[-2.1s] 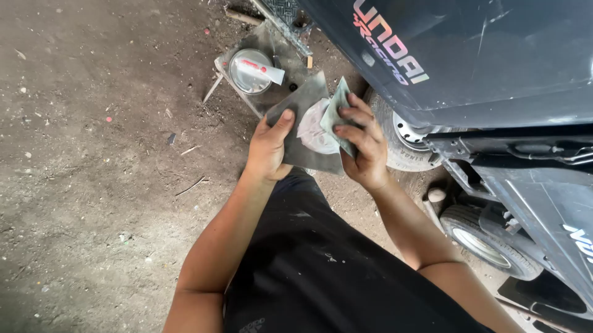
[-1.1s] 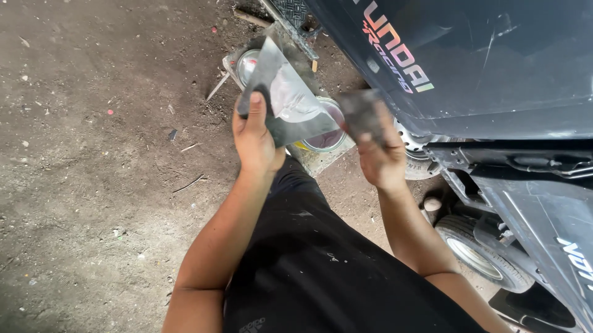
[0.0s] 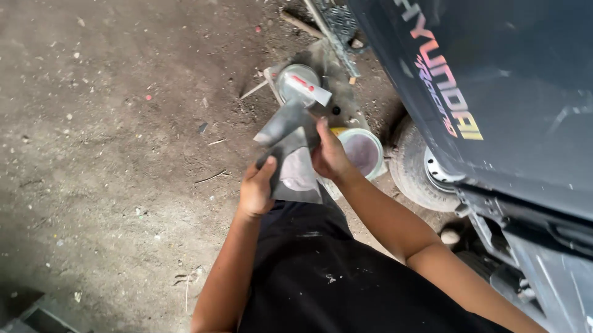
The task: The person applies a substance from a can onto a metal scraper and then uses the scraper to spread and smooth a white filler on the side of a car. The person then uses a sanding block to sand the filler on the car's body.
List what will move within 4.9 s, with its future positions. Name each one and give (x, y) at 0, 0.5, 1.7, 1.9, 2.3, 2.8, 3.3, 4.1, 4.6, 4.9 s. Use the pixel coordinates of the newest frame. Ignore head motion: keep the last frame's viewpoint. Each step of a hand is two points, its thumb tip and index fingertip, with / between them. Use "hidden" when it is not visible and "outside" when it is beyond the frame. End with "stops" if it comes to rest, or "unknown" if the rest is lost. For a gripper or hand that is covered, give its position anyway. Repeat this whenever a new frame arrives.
metal scraper loaded with filler: (293, 170) (243, 159) (236, 156) (238, 155) (255, 163) (266, 179) (262, 177) (271, 194) stops
plain dark metal scraper: (285, 125) (230, 121) (221, 126) (225, 121) (246, 124) (258, 137) (245, 133) (261, 148) stops
white and red hardener tube: (309, 88) (301, 82) (315, 62) (344, 62) (399, 143) (396, 144) (326, 178) (309, 174) (304, 176) (302, 176)
round metal can lid: (298, 85) (298, 85) (295, 83) (310, 79) (359, 155) (353, 166) stops
left hand: (273, 159)/(283, 153) (222, 152)/(232, 146) (210, 153)/(222, 149) (212, 152)/(222, 144) (231, 157)/(240, 148) (240, 173)/(251, 163) (234, 169)/(245, 163) (248, 181)/(261, 178) (250, 183)/(262, 177) (253, 185)/(262, 178)
right hand: (324, 118)/(303, 110) (305, 98)/(307, 77) (317, 74)/(322, 61) (340, 80)/(350, 65) (382, 156)/(399, 144) (384, 157)/(402, 144) (330, 169)/(320, 152) (308, 176)/(311, 166) (305, 178)/(304, 168) (303, 180)/(304, 169)

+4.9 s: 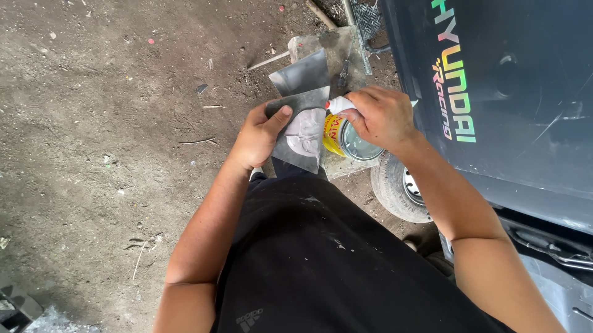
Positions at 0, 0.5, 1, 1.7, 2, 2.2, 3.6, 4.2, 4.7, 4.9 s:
metal scraper loaded with filler: (299, 129) (301, 130) (305, 133) (283, 127) (238, 123) (204, 114) outside outside outside outside
plain dark metal scraper: (302, 74) (304, 79) (312, 84) (289, 70) (234, 67) (190, 56) outside outside outside hidden
white and red hardener tube: (345, 105) (345, 108) (347, 113) (372, 138) (362, 130) (366, 114) hidden hidden hidden hidden
left hand: (289, 109)/(295, 109) (292, 111)/(298, 110) (298, 115)/(302, 116) (264, 101)/(277, 98) (215, 106)/(233, 102) (175, 98)/(195, 91) outside outside outside unknown
right hand: (341, 113)/(347, 100) (343, 117)/(349, 104) (346, 121)/(354, 107) (361, 124)/(375, 112) (365, 114)/(371, 106) (364, 108)/(376, 97) (158, 18)/(167, 25) outside outside outside

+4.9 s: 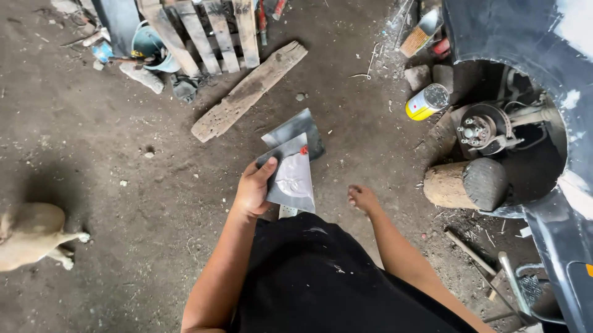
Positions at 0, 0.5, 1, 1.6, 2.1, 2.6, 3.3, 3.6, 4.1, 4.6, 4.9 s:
metal scraper loaded with filler: (289, 174) (296, 117) (288, 71) (297, 69) (310, 85) (311, 89) (318, 102) (327, 118) (328, 142) (321, 117) (336, 114)
plain dark metal scraper: (295, 131) (309, 79) (310, 37) (320, 36) (333, 53) (332, 57) (342, 65) (352, 81) (352, 109) (382, 130) (379, 107)
left hand: (273, 159)/(283, 158) (283, 98)/(292, 103) (283, 45)/(292, 53) (292, 44)/(301, 52) (305, 60)/(314, 67) (306, 63)/(315, 71) (313, 72)/(322, 81) (323, 89)/(332, 96) (322, 115)/(331, 119) (306, 99)/(316, 104) (320, 103)/(327, 106)
right hand: (348, 194)/(347, 191) (344, 209)/(343, 210) (313, 173)/(312, 174) (309, 186)/(308, 189) (321, 192)/(319, 193) (316, 209)/(319, 199) (381, 88)/(364, 78) (384, 87)/(372, 74) (377, 111)/(362, 106) (406, 131)/(400, 116) (369, 119)/(379, 92)

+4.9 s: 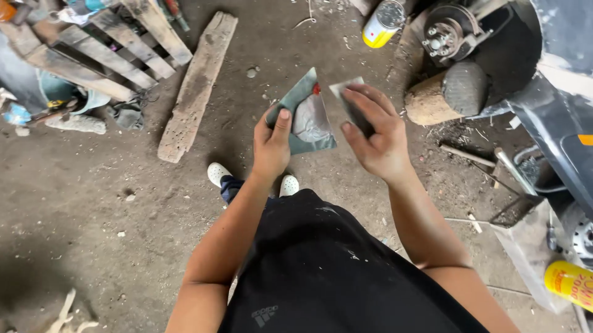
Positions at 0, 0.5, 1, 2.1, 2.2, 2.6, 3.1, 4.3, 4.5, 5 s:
metal scraper loaded with filler: (306, 116) (316, 94) (305, 103) (290, 100) (287, 99) (278, 101) (286, 92) (272, 109) (270, 109) (275, 108)
plain dark metal scraper: (354, 106) (333, 118) (339, 117) (316, 111) (316, 118) (328, 130) (311, 123) (303, 114) (304, 115) (302, 109)
left hand: (283, 112)/(292, 108) (307, 106)/(310, 89) (276, 93)/(288, 87) (276, 97)/(278, 90) (275, 96)/(277, 91) (249, 95)/(262, 88) (273, 107)/(271, 91) (256, 108)/(260, 101) (255, 107)/(258, 101) (261, 109)/(266, 102)
right hand: (347, 124)/(347, 90) (325, 149)/(314, 128) (338, 143)/(331, 115) (315, 141)/(306, 118) (316, 143)/(305, 121) (323, 147)/(313, 127) (308, 159)/(294, 144) (301, 150)/(290, 130) stops

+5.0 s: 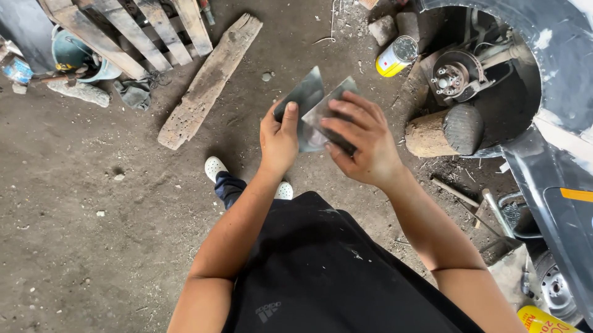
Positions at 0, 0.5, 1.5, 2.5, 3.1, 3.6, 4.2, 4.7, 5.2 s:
metal scraper loaded with filler: (304, 108) (306, 108) (307, 106) (297, 103) (264, 135) (254, 170) (270, 168) (291, 161) (315, 172)
plain dark metal scraper: (335, 113) (352, 130) (356, 130) (331, 123) (323, 149) (270, 211) (296, 201) (316, 189) (351, 205)
left hand: (292, 106)/(295, 102) (280, 96)/(289, 95) (280, 94)/(291, 92) (284, 102)/(286, 96) (239, 131)/(247, 123) (229, 181)/(236, 157) (248, 158)/(258, 151) (278, 163)/(280, 151) (295, 159)/(303, 147)
right hand: (328, 149)/(322, 130) (349, 151)/(345, 125) (355, 147)/(348, 123) (328, 156)/(322, 131) (314, 172)/(310, 140) (268, 230)/(257, 213) (286, 231)/(285, 207) (308, 218)/(304, 197) (336, 220)/(337, 195)

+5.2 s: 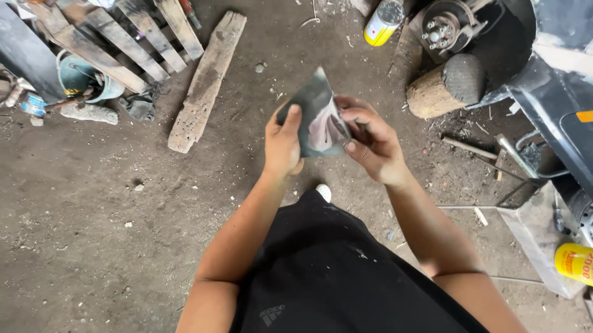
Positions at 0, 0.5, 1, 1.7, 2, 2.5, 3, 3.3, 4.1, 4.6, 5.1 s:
metal scraper loaded with filler: (316, 117) (329, 94) (320, 108) (303, 101) (308, 102) (307, 106) (321, 97) (318, 111) (295, 103) (295, 106) (292, 109)
plain dark metal scraper: (352, 128) (353, 100) (360, 123) (345, 116) (342, 111) (355, 129) (340, 122) (346, 119) (336, 116) (326, 116) (347, 96)
left hand: (295, 106)/(301, 96) (316, 109)/(317, 90) (295, 93)/(301, 87) (291, 98)/(290, 89) (296, 98)/(300, 90) (282, 95)/(290, 91) (310, 108)/(310, 89) (300, 101)/(300, 90) (285, 103)/(283, 91) (281, 101)/(283, 92) (271, 110)/(272, 97)
right hand: (342, 147)/(337, 119) (344, 134)/(338, 110) (353, 150)/(347, 126) (339, 143)/(332, 123) (336, 143)/(332, 119) (350, 143)/(343, 120) (333, 156)/(319, 141) (347, 156)/(337, 136) (336, 143)/(325, 124) (327, 141)/(313, 121) (345, 119)/(336, 90)

